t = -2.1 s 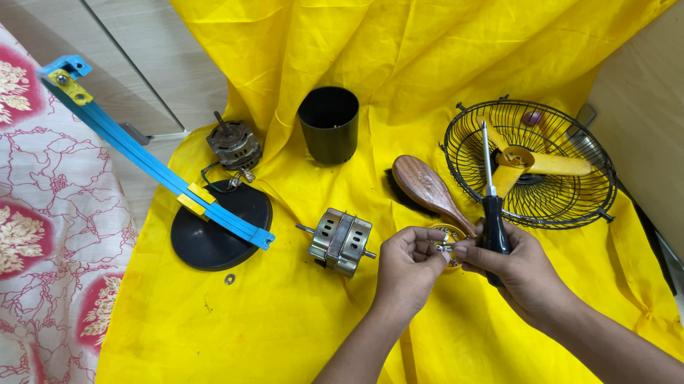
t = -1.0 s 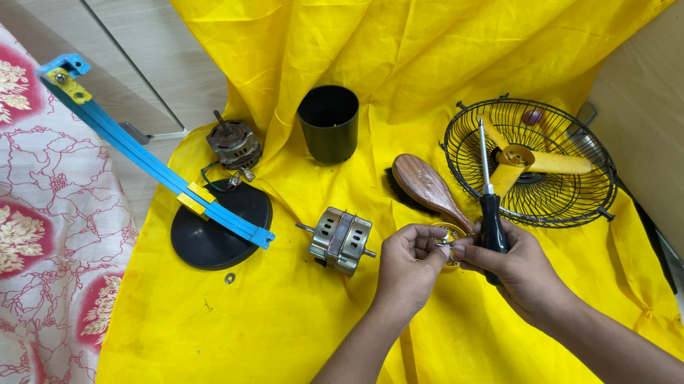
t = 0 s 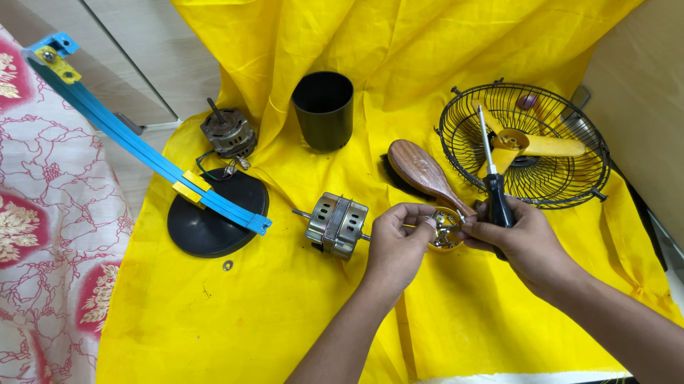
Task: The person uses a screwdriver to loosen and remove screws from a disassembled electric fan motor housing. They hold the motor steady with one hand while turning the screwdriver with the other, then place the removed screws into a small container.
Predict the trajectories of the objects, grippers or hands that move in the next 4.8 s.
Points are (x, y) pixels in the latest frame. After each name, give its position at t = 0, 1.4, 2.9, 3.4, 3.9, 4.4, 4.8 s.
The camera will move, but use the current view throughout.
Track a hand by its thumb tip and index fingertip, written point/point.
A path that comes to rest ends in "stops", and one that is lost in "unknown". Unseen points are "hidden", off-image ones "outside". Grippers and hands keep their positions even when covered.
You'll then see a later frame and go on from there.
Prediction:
black-handled screwdriver: (494, 182) (442, 213) (439, 232) (445, 228) (443, 230) (439, 237) (440, 241)
silver fan motor with vented housing: (336, 225) (336, 225) (338, 227) (341, 219) (340, 219) (354, 213) (354, 212)
left hand: (435, 220)/(435, 211) (373, 247)/(325, 171) (319, 245)/(367, 187) (356, 227)/(315, 190) (356, 211)/(298, 201) (376, 198)/(312, 206) (367, 199)/(338, 185)
right hand: (469, 222)/(476, 217) (440, 254)/(454, 253) (442, 274)/(447, 263) (446, 268)/(455, 262) (445, 271)/(452, 263) (445, 277)/(455, 271) (446, 280)/(454, 273)

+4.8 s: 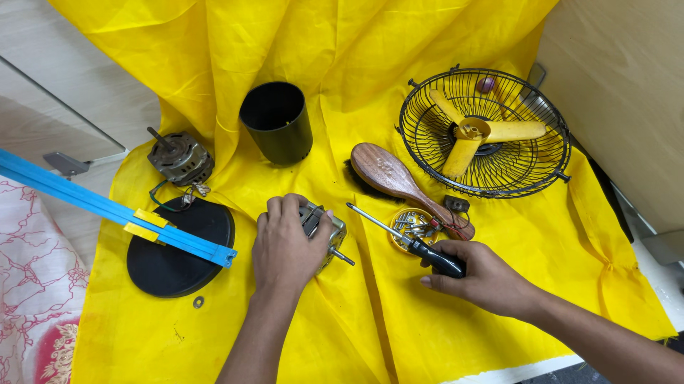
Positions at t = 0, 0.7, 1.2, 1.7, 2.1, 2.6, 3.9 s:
black-handled screwdriver: (414, 244) (399, 251) (397, 249) (397, 245) (398, 245) (398, 247) (400, 237)
left hand: (333, 213)/(301, 202) (332, 220)/(311, 209) (331, 217)/(307, 205) (330, 216)/(316, 205) (330, 217)/(316, 206) (331, 218)/(316, 206) (339, 244)/(317, 203)
right hand: (423, 284)/(431, 274) (420, 284)/(415, 270) (424, 285)/(411, 257) (427, 269)/(413, 252) (434, 267)/(414, 243) (429, 280)/(414, 241) (425, 269)/(412, 228)

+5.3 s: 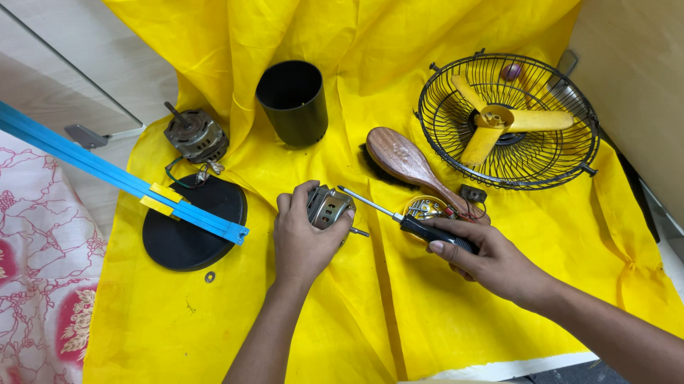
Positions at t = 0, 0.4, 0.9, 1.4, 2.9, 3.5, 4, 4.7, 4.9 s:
left hand: (349, 214)/(316, 185) (350, 214)/(316, 187) (350, 219)/(321, 188) (350, 223)/(321, 191) (347, 228)/(314, 189) stops
right hand: (433, 249)/(420, 228) (432, 252)/(420, 226) (429, 247)/(419, 219) (440, 256)/(423, 223) (442, 240)/(429, 221) (442, 254)/(430, 230) (425, 257)/(420, 218) (442, 257)/(433, 224) (444, 264)/(425, 226)

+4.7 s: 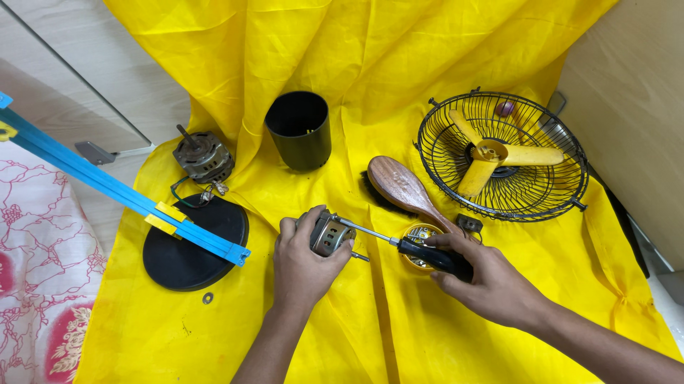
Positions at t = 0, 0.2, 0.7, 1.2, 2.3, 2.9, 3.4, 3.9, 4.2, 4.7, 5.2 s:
right hand: (438, 278)/(430, 245) (440, 285)/(423, 246) (443, 287)/(430, 253) (437, 274)/(428, 248) (436, 273)/(435, 246) (440, 275)/(434, 247) (440, 264)/(433, 243) (436, 270)/(433, 235) (438, 266)/(432, 238) (435, 267)/(431, 252) (436, 272)/(430, 252)

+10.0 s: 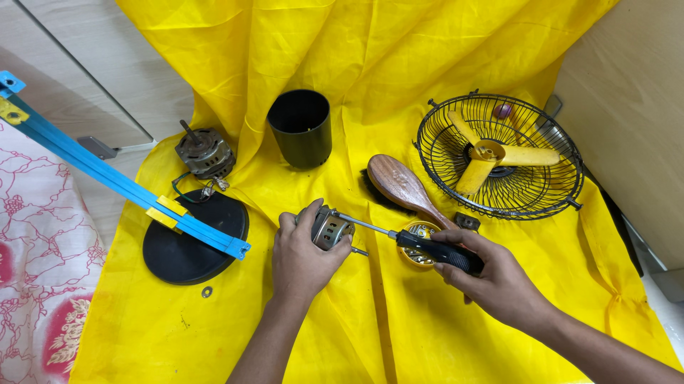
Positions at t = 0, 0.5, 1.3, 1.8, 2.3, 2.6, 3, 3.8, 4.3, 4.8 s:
right hand: (438, 269)/(433, 240) (439, 266)/(435, 239) (433, 267)/(432, 237) (436, 264)/(429, 235) (437, 259)/(435, 237) (437, 251)/(433, 235) (433, 262)/(433, 237) (434, 261)/(430, 239) (432, 264)/(431, 236) (436, 270)/(432, 240)

